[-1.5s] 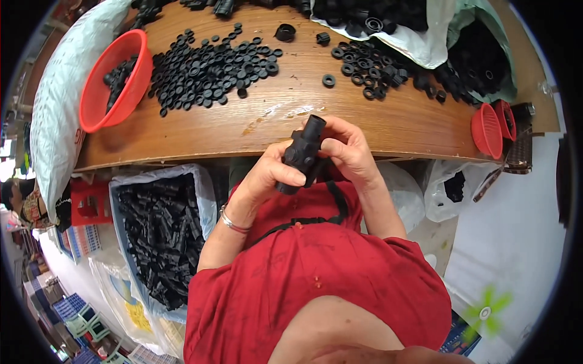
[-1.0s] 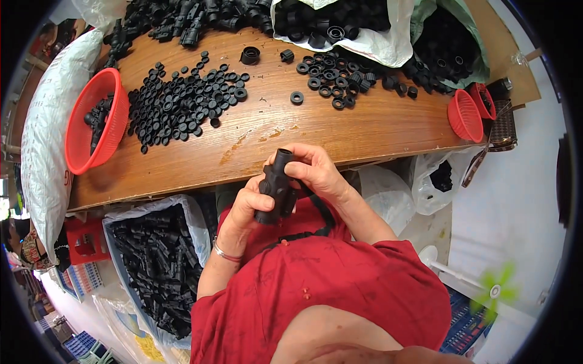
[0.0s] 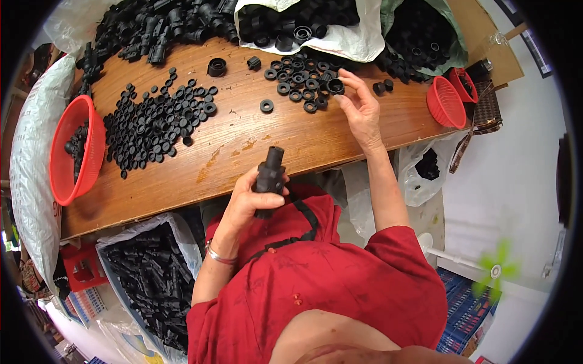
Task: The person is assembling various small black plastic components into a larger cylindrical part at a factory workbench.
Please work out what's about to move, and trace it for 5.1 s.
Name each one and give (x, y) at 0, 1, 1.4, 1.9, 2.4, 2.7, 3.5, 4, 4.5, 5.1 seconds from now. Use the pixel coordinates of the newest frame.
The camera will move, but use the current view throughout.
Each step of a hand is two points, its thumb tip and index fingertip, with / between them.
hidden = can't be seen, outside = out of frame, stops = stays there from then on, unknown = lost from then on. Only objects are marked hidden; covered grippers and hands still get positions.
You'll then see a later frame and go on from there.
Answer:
black plastic scope body: (269, 182) (268, 190) (272, 195) (266, 201) (266, 179) (321, 121) (284, 123) stops
black ribbed sleeve: (335, 86) (283, 169) (275, 174) (263, 173) (253, 152) (290, 119) (268, 139) hidden hidden hidden
black plastic end ring: (267, 106) (267, 106) (265, 109) (283, 140) (275, 142) (273, 141) (270, 141) hidden hidden hidden
left hand: (282, 201)/(284, 174) (285, 211)/(272, 164) (298, 211)/(274, 158) (285, 201)/(268, 169) (270, 162)/(264, 157) (279, 150)/(273, 133) (282, 149)/(274, 134) (279, 146)/(272, 134) (256, 108)/(260, 95) (282, 107)/(291, 100)
right hand: (339, 97)/(342, 78) (286, 179)/(280, 169) (276, 118)/(274, 110) (288, 136)/(294, 134) (279, 179)/(289, 144) (316, 137)/(332, 107) (285, 136)/(291, 109) (281, 138)/(291, 113) (281, 133)/(290, 111) (280, 135)/(278, 106)

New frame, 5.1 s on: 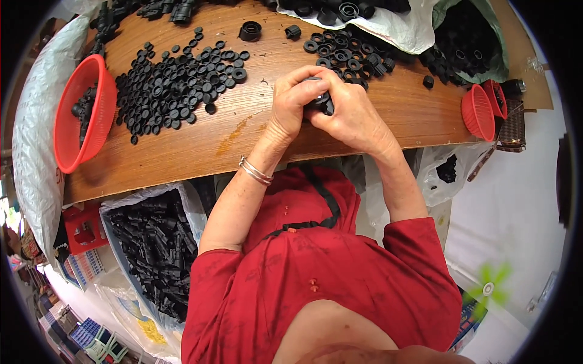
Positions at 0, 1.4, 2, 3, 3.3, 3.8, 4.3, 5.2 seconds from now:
black plastic scope body: (318, 98) (214, 171) (228, 158) (257, 164) (281, 178) (258, 156) (263, 159) (280, 173)
black ribbed sleeve: hidden (198, 145) (222, 132) (217, 163) (283, 207) (282, 199) (280, 190) hidden
black plastic end ring: hidden (193, 136) (220, 124) (208, 163) hidden hidden hidden hidden
small black round cap: hidden (219, 140) (239, 166) (264, 143) hidden hidden hidden hidden
wide black lens hood: (251, 31) (251, 31) (251, 31) (251, 31) (251, 31) (248, 33) (273, 109) (281, 162)
left hand: (324, 83)/(333, 77) (190, 165)/(203, 141) (262, 172)/(227, 132) (209, 183)/(223, 124) (301, 195)/(302, 156) (294, 182)/(269, 141) (278, 178)/(272, 122) (306, 187)/(288, 141)
right hand: (316, 113)/(318, 81) (227, 143)/(219, 134) (253, 170)/(252, 160) (294, 189)/(280, 153) (291, 150)/(290, 135) (260, 36)/(243, 23) (278, 125)/(288, 97) (295, 160)/(297, 153)

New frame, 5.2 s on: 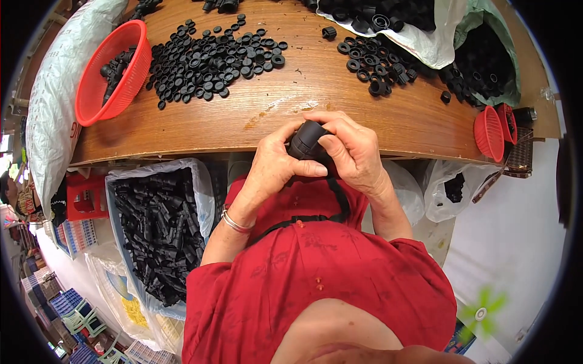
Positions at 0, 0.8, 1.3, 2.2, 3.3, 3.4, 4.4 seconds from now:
black plastic scope body: (303, 155) (312, 168) (290, 190) (271, 178) (282, 171) (282, 170) (209, 201)
black ribbed sleeve: hidden hidden (284, 211) (266, 202) (286, 204) (287, 203) (226, 206)
wide black lens hood: (311, 136) (327, 147) (304, 162) (285, 151) (278, 128) (277, 127) (191, 196)
left hand: (325, 172)/(313, 129) (320, 180)/(329, 142) (292, 160)/(295, 164) (266, 148)/(277, 153) (253, 133)/(296, 129) (253, 133)/(296, 128) (195, 198)/(204, 194)
right hand: (321, 141)/(323, 135) (331, 158)/(334, 148) (306, 177)/(290, 177) (278, 165)/(275, 174) (291, 189)/(288, 167) (290, 190)/(288, 167) (336, 135)/(325, 130)

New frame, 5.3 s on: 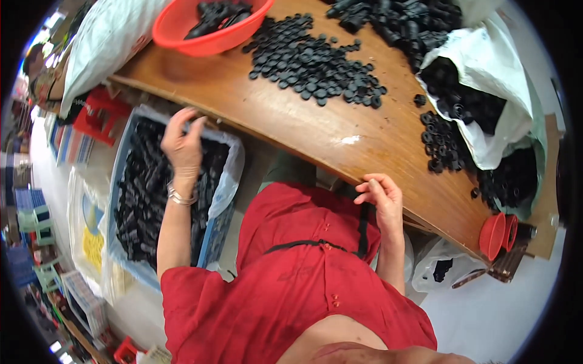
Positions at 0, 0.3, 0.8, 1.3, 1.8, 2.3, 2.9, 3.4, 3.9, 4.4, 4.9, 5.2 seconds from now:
black plastic scope body: (356, 16) (356, 16) (359, 23) (397, 160) (386, 199) (376, 202) (399, 201) (398, 194) (391, 201) (381, 200) (383, 203) (388, 200)
black ribbed sleeve: hidden hidden hidden hidden hidden hidden (443, 175) (401, 188) (391, 191) (384, 183) (386, 185) (387, 175)
short black plastic sleeve: (435, 167) (435, 167) (435, 167) (435, 167) (435, 167) (435, 167) (435, 167) (435, 167) (435, 167) (453, 178) (472, 180) (472, 180)
black plastic end ring: hidden hidden hidden hidden hidden hidden hidden (430, 148) (430, 148) (430, 148) (417, 153) (410, 176)
left hand: (202, 120)/(195, 113) (347, 48)/(339, 32) (359, 36)/(343, 25) (349, 161)/(363, 149) (344, 213)/(373, 201) (354, 217)/(370, 203) (382, 229)/(387, 200) (374, 207)/(401, 167) (376, 230)/(391, 182) (372, 219)/(381, 175) (375, 219)/(383, 177) (385, 196)/(382, 178)
right hand: (374, 182)/(367, 179) (374, 181)/(365, 178) (366, 186)/(357, 183) (403, 173)/(408, 151) (389, 195)/(382, 183) (450, 169)/(451, 168) (438, 185)/(452, 167) (401, 198)/(405, 178) (430, 177)/(433, 173) (445, 178)/(453, 177) (409, 160)/(413, 158) (391, 212)/(416, 191)

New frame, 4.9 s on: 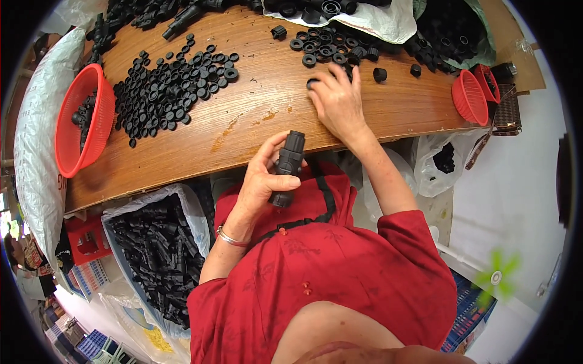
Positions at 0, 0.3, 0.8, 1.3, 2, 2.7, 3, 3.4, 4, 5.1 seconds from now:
black plastic scope body: (287, 170) (293, 161) (341, 102) (329, 98) (336, 93) (337, 90) (331, 86) (335, 84) (345, 87) (347, 89)
black ribbed sleeve: (295, 142) (290, 132) (313, 115) (312, 113) (324, 107) (325, 104) (321, 102) (323, 100) hidden hidden
black plastic end ring: (312, 84) (309, 116) (306, 117) hidden hidden hidden hidden hidden hidden hidden
left hand: (302, 183)/(291, 134) (297, 154)/(294, 135) (306, 126)/(300, 102) (314, 125)/(308, 111) (322, 114)/(320, 107) (328, 116)/(320, 103) (326, 114)/(318, 100) (320, 108)/(315, 97) (353, 75)/(350, 73) (346, 75)/(347, 76)
right hand: (315, 95)/(318, 89) (315, 164)/(328, 126) (342, 110)/(350, 90) (324, 107)/(337, 90) (338, 97)/(342, 84) (337, 92)/(341, 82) (330, 90)/(333, 79) (332, 86)/(336, 73) (337, 90)/(334, 79) (337, 89)/(336, 82)

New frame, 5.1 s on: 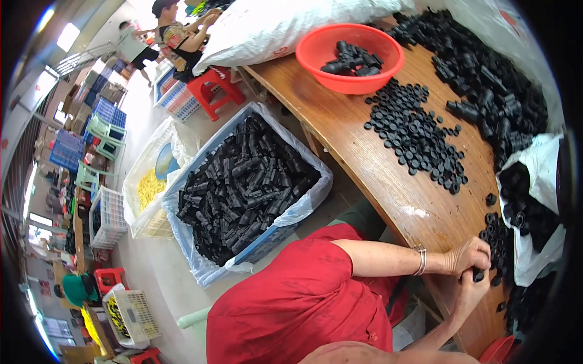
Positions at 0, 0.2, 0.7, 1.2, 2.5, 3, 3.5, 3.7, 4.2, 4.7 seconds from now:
black plastic scope body: (475, 273) (474, 274) (471, 263) (461, 270) (410, 265) (397, 269) (408, 268) (408, 262) (408, 261) (406, 241)
black ribbed sleeve: hidden hidden (457, 260) (445, 253) (435, 264) (421, 272) (423, 267) (430, 254) (430, 252) (427, 225)
black plastic end ring: hidden hidden hidden (439, 247) (443, 264) (435, 265) (428, 266) (437, 251) (437, 249) (434, 220)
left hand: (486, 268)/(485, 267) (485, 267)/(483, 267) (468, 226)/(470, 229) (441, 244)/(446, 253) (399, 284)/(425, 278) (390, 289)/(400, 283) (394, 291)/(400, 276) (408, 282)/(419, 267) (412, 258)/(424, 260) (411, 217)/(423, 236)
right hand: (472, 266)/(476, 262) (471, 265)/(475, 264) (468, 262)/(474, 258) (463, 277)/(467, 266) (445, 272)/(449, 254) (430, 278)/(430, 268) (428, 274)/(426, 262) (449, 258)/(444, 248) (453, 243)/(449, 240) (450, 192)/(453, 186)

